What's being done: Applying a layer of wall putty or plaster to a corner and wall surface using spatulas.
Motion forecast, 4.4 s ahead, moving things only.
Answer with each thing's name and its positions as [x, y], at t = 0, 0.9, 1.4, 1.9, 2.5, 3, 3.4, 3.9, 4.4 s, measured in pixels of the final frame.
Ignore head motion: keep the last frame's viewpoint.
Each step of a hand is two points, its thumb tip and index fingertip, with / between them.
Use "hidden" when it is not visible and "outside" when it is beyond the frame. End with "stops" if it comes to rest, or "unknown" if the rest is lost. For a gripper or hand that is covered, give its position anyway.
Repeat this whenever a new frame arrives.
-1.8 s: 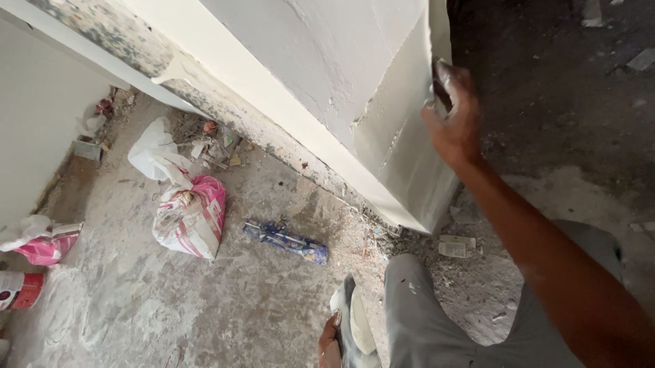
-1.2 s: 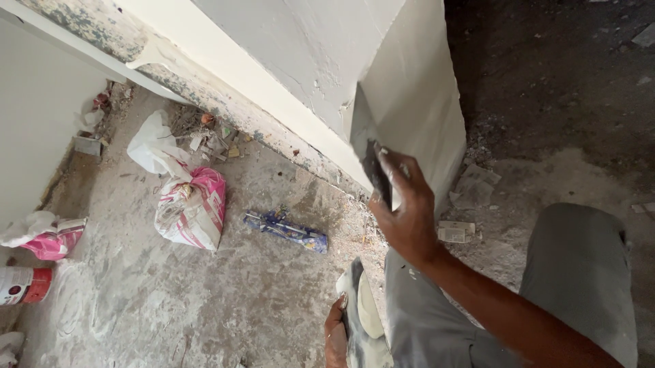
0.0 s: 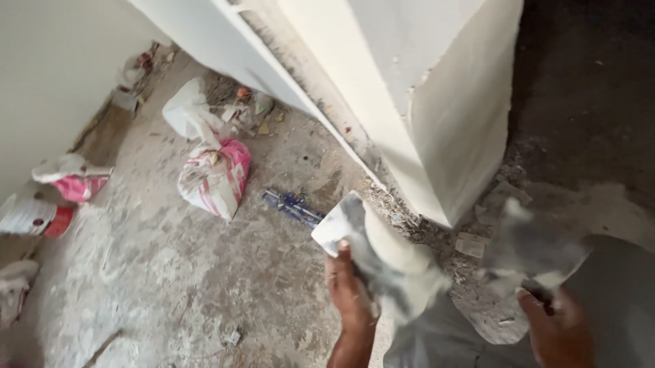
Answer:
steel putty scraper blade: [532, 250] [526, 125] outside [469, 34] [378, 120] [454, 232] [430, 283] outside [481, 26]
putty-laden steel spatula: [381, 256] hidden hidden [380, 295] [388, 302] [389, 294] [372, 281] hidden hidden
right hand: [516, 304]/[512, 286] [517, 158]/[533, 145] [515, 24]/outside [459, 82]/[470, 40] [381, 177]/[385, 133] [438, 275]/[431, 257] [456, 310]/[438, 286] [534, 29]/outside [472, 73]/[493, 24]

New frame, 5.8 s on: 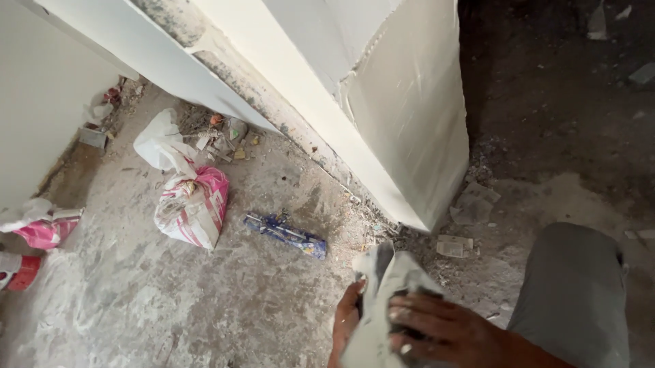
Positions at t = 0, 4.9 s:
steel putty scraper blade: [391, 312] [400, 34]
right hand: [419, 359]/[403, 330] [399, 80]/[408, 30]

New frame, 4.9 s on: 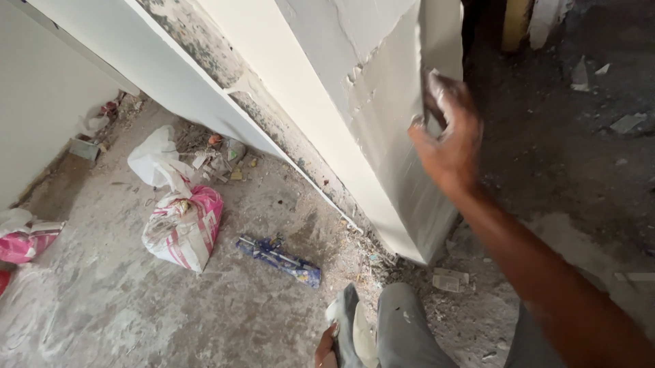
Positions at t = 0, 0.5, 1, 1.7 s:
steel putty scraper blade: [427, 77] [349, 155] [416, 279] [507, 287]
right hand: [422, 119]/[435, 74] [356, 211]/[365, 169] [422, 312]/[423, 296] [497, 334]/[490, 317]

